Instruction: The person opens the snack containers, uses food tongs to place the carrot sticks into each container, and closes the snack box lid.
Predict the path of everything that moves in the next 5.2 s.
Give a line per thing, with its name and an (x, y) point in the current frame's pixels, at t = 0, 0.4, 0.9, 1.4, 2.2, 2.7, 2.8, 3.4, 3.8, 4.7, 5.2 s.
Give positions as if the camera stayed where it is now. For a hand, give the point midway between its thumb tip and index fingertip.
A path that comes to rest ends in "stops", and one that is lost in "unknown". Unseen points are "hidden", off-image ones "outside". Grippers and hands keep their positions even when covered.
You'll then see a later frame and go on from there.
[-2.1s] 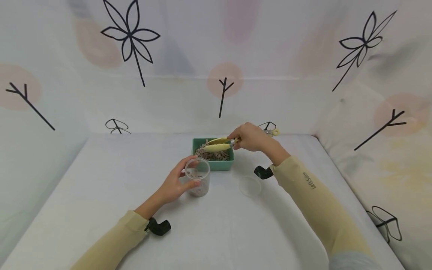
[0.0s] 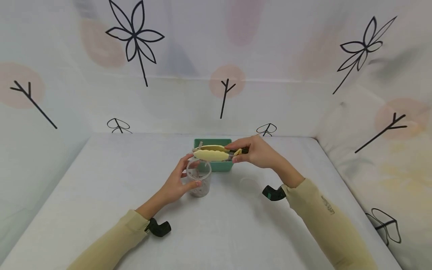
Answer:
yellow-tipped metal food tongs: (229, 154) (229, 161) (229, 160) (228, 159) (215, 155) (213, 156) (213, 155) (216, 154) (223, 154) (236, 149) (232, 150)
bunch of thin brownish sticks: (198, 150) (194, 161) (194, 163) (194, 163) (198, 166) (197, 169) (198, 169) hidden hidden hidden hidden
right hand: (235, 156) (232, 164) (232, 164) (231, 162) (223, 161) (218, 160) (218, 161) (222, 158) (227, 159) (239, 151) (235, 154)

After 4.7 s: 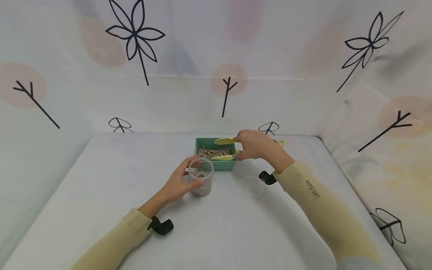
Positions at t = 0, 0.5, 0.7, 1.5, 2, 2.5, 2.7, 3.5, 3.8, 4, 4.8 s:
yellow-tipped metal food tongs: (238, 149) (234, 149) (232, 148) (236, 144) (236, 145) (237, 142) (237, 142) (230, 158) (230, 162) stops
bunch of thin brownish sticks: hidden hidden hidden (210, 151) (208, 148) (209, 140) (209, 139) (200, 155) (199, 159) stops
right hand: (241, 150) (237, 153) (235, 153) (238, 148) (238, 147) (238, 144) (239, 143) (233, 161) (233, 165) stops

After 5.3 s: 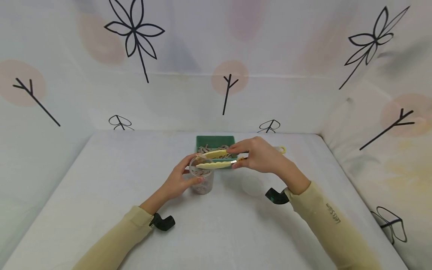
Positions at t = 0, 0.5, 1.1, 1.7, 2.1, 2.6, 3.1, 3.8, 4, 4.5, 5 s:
yellow-tipped metal food tongs: (234, 157) (235, 152) (244, 142) (236, 145) (232, 146) (232, 147) (236, 143) (237, 137) (237, 136) (231, 153) (231, 159)
bunch of thin brownish sticks: hidden hidden hidden hidden hidden (208, 152) (205, 150) (207, 136) (206, 133) (197, 153) (197, 160)
right hand: (236, 161) (235, 158) (245, 146) (238, 149) (232, 149) (232, 151) (239, 145) (241, 137) (241, 137) (235, 154) (234, 161)

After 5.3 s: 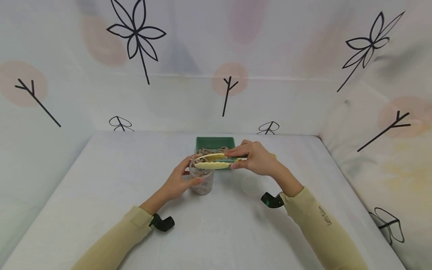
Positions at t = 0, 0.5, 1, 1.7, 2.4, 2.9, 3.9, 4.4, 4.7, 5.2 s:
yellow-tipped metal food tongs: (231, 160) (231, 160) (233, 155) (246, 141) (237, 145) (238, 146) (239, 139) (234, 154) stops
bunch of thin brownish sticks: hidden hidden hidden hidden hidden (207, 153) (206, 138) (199, 158) (199, 162) hidden
right hand: (234, 162) (233, 162) (237, 157) (247, 144) (240, 149) (240, 149) (243, 141) (239, 156) (236, 158) (237, 158)

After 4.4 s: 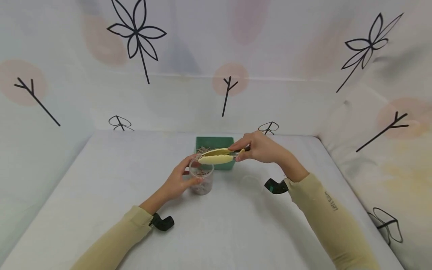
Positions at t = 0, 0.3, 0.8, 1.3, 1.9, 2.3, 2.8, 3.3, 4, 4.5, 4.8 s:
yellow-tipped metal food tongs: (234, 154) (233, 155) (233, 156) (241, 143) (239, 145) (232, 148) (232, 148) (233, 148) (232, 147) (230, 149) (234, 145)
right hand: (239, 155) (236, 158) (236, 158) (243, 144) (242, 149) (235, 152) (233, 151) (234, 150) (232, 147) (231, 149) (237, 147)

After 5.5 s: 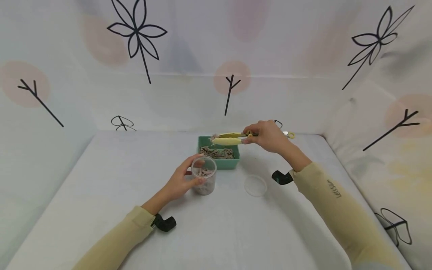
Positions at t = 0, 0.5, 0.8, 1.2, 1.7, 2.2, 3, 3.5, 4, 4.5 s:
yellow-tipped metal food tongs: (245, 138) (248, 133) (248, 134) (242, 150) (241, 154) (241, 154) (245, 144) (236, 147) (242, 143) (231, 149)
bunch of thin brownish sticks: (213, 139) (214, 134) (213, 134) (205, 155) (203, 163) hidden hidden hidden hidden hidden
right hand: (250, 139) (251, 134) (252, 135) (246, 153) (243, 159) (243, 157) (247, 143) (238, 145) (241, 144) (231, 149)

